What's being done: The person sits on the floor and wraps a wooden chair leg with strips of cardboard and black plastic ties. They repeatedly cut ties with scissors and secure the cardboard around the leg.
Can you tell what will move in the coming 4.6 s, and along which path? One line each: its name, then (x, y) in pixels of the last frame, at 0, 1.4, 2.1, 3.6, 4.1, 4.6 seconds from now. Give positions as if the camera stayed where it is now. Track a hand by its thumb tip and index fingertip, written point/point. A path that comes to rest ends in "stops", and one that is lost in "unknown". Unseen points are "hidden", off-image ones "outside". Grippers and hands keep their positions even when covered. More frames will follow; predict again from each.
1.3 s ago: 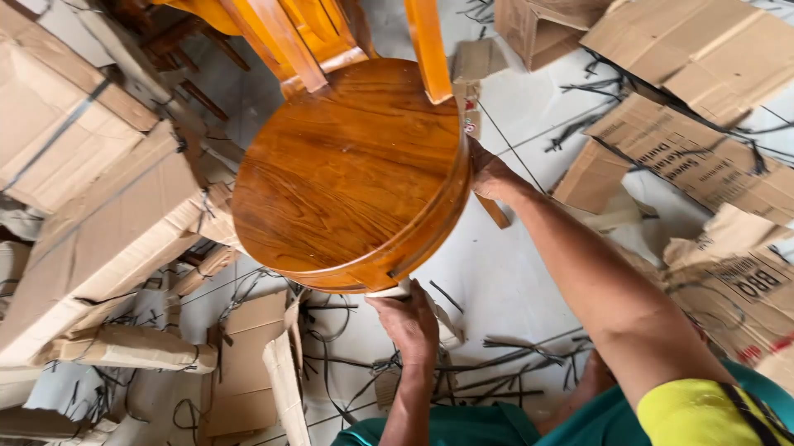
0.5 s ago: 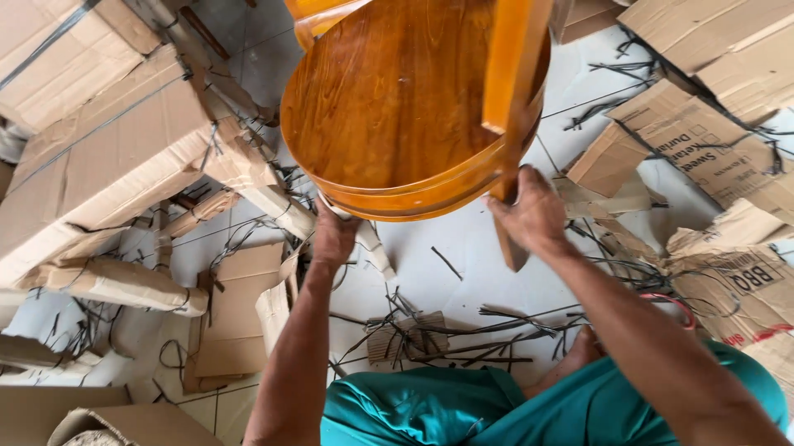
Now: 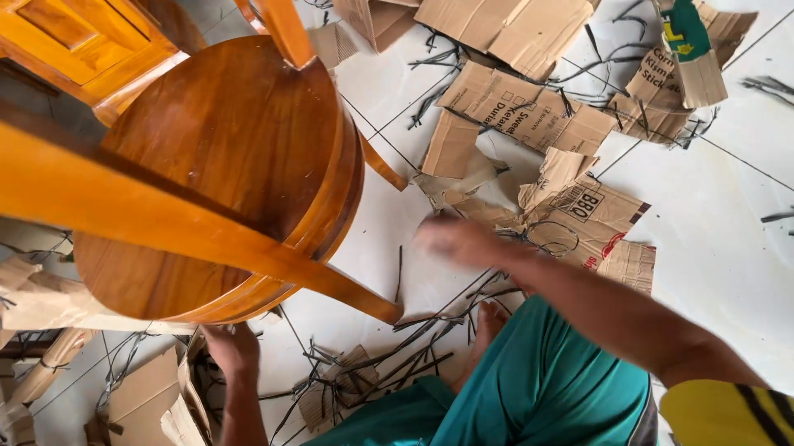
round wooden table: (213, 173) (229, 179) stops
flat cardboard sheet printed Sweet Ketan: (524, 114) (490, 114) (547, 105) (628, 226) stops
folded cardboard sleeve with green print: (690, 50) (690, 50) (690, 50) (690, 50) (662, 46) (451, 260)
left hand: (261, 321)/(242, 315) (345, 380)/(339, 372) (344, 379)/(338, 371) unknown
right hand: (426, 248)/(417, 245) (538, 154)/(558, 140) (607, 154)/(619, 149) (702, 159)/(680, 141) (652, 114)/(658, 100) (507, 360)/(489, 325)

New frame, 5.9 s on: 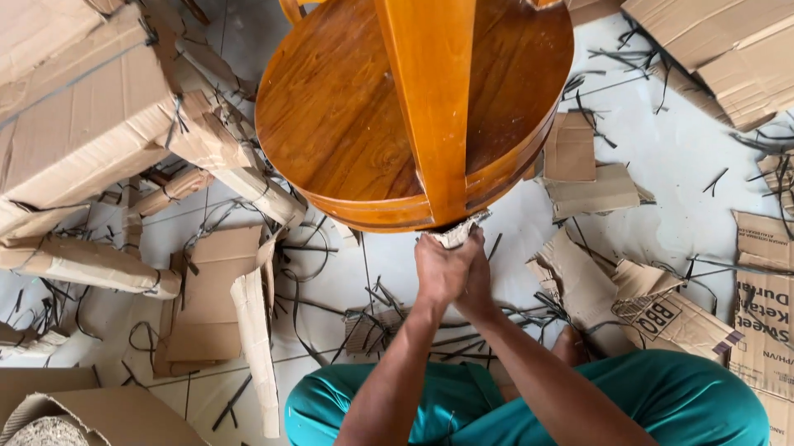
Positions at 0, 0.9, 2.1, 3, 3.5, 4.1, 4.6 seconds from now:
folded cardboard sleeve with green print: (457, 238) (456, 244) (448, 253) (475, 246) (485, 248) (472, 256) (467, 263)
torn plain cardboard strip: (577, 282) (577, 282) (577, 282) (577, 282) (681, 226) (719, 255) (719, 255)
tangled bunch of black ties: hidden hidden (591, 283) (591, 283) (591, 283) (596, 270) (588, 252)
left hand: (480, 228)/(462, 246) (467, 235)/(459, 211) (475, 235)/(463, 207) (473, 235)/(468, 217) (477, 243)/(472, 225) stops
right hand: (436, 259)/(456, 224) (443, 285)/(460, 276) (511, 305)/(511, 305) outside (617, 251)/(595, 228) (562, 249)/(565, 239) (588, 222)/(590, 193)

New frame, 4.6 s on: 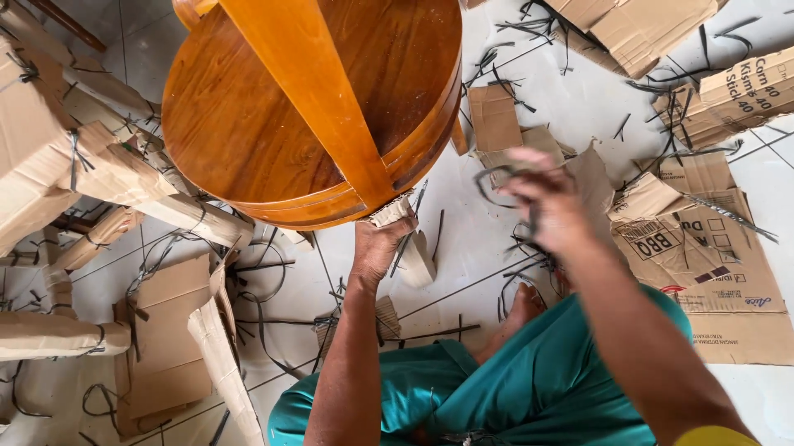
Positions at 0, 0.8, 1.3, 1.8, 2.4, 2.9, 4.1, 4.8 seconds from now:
folded cardboard sleeve with green print: (407, 242) (430, 231) (423, 232) (418, 230) (411, 240) (406, 241) (401, 246) (398, 259)
black plastic tie: hidden hidden hidden (583, 229) (498, 195) (407, 238) (393, 225) (409, 250)
tangled bunch of black ties: (521, 211) (580, 229) (564, 228) (562, 228) (551, 251) stops
left hand: (420, 223)/(411, 206) (419, 218)/(409, 206) (425, 222)/(415, 209) (423, 221)/(412, 209) (420, 226)/(409, 207) (360, 205)/(373, 181) (266, 293)/(273, 292) (399, 267)/(411, 271)
right hand: (515, 182)/(513, 155) (767, 372)/(748, 356) (581, 264)/(595, 263) (591, 246)/(596, 243) (502, 207)/(496, 202) (410, 212)/(404, 209) (385, 231)/(402, 207) (428, 253)/(425, 234)

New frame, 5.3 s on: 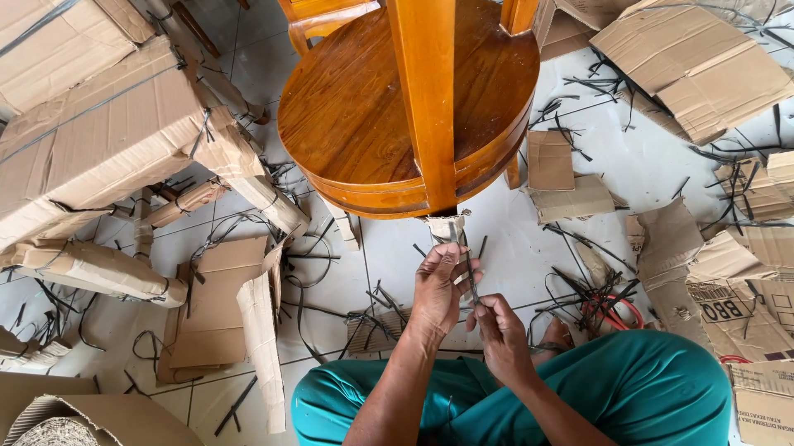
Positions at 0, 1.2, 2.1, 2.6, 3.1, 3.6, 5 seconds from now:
black plastic tie: (469, 273) (457, 263) (448, 244) (453, 236) (438, 234) (438, 237) (429, 240)
left hand: (455, 248)/(459, 254) (451, 245)/(458, 254) (447, 243)/(435, 240) (444, 244)/(445, 252) (404, 240)/(414, 256) (396, 226)/(394, 239) (411, 257)/(416, 251)
right hand: (479, 309)/(473, 316) (471, 269)/(464, 271) (463, 245)/(458, 246) (476, 218)/(467, 226) (503, 202)/(491, 209) (457, 236)/(459, 253) (459, 250)/(446, 253)

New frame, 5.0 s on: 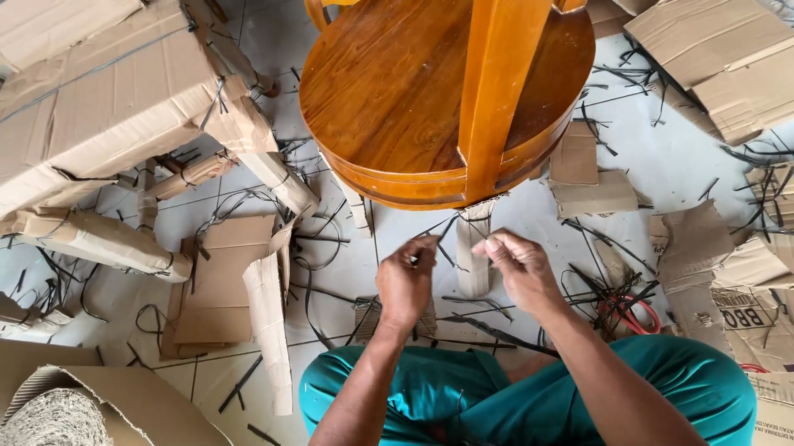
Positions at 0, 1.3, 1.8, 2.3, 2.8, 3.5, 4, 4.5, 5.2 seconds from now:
red-handled scissors: (623, 307) (623, 307) (623, 307) (623, 307) (623, 307) (616, 305) (655, 293) (745, 311) (502, 273)
tangled bunch of black ties: (608, 297) (608, 297) (608, 297) (608, 297) (608, 297) (608, 297) (623, 268) (614, 261) (614, 261)
left hand: (433, 246)/(438, 239) (458, 245)/(454, 246) (421, 211)/(417, 209) (409, 216)/(408, 229) (398, 264)/(403, 268) (423, 308)/(427, 314) (413, 298)/(413, 297) (479, 230)/(448, 212) (445, 254)/(453, 261)
right hand: (486, 242)/(471, 244) (467, 233)/(463, 236) (511, 218)/(503, 231) (521, 234)/(515, 240) (549, 296)/(542, 301) (615, 322)/(610, 272) (645, 298)/(659, 262) (755, 331)/(725, 286) (507, 292)/(490, 274)

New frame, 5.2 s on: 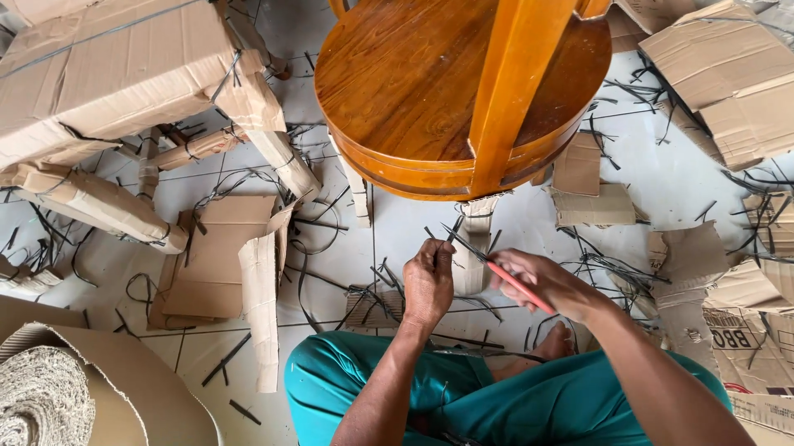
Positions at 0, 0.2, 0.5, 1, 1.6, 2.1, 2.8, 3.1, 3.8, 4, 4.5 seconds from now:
black plastic tie: (452, 230) (449, 233) (424, 286) (424, 287) (438, 305) (478, 254) (460, 292) (451, 270) (467, 270) stops
red-handled scissors: (499, 269) (489, 264) (543, 296) (691, 349) (704, 371) stops
left hand: (444, 246)/(451, 255) (442, 246)/(451, 257) (428, 284)/(435, 287) (441, 282)/(446, 277) (415, 270)/(425, 268) (495, 244)/(456, 225) (464, 220)/(471, 212) (427, 243)/(437, 245) (459, 269)/(465, 285) (466, 274)/(470, 292) (464, 263)/(462, 278)
right hand: (501, 289)/(485, 271) (486, 271)/(475, 255) (543, 308)/(530, 298) (695, 370)/(711, 367) (479, 325)/(470, 344) (500, 255)/(491, 245) (486, 243)/(476, 234) (484, 265)/(479, 262) (491, 272)/(486, 272) (471, 264)/(465, 269) (467, 285)/(462, 290)

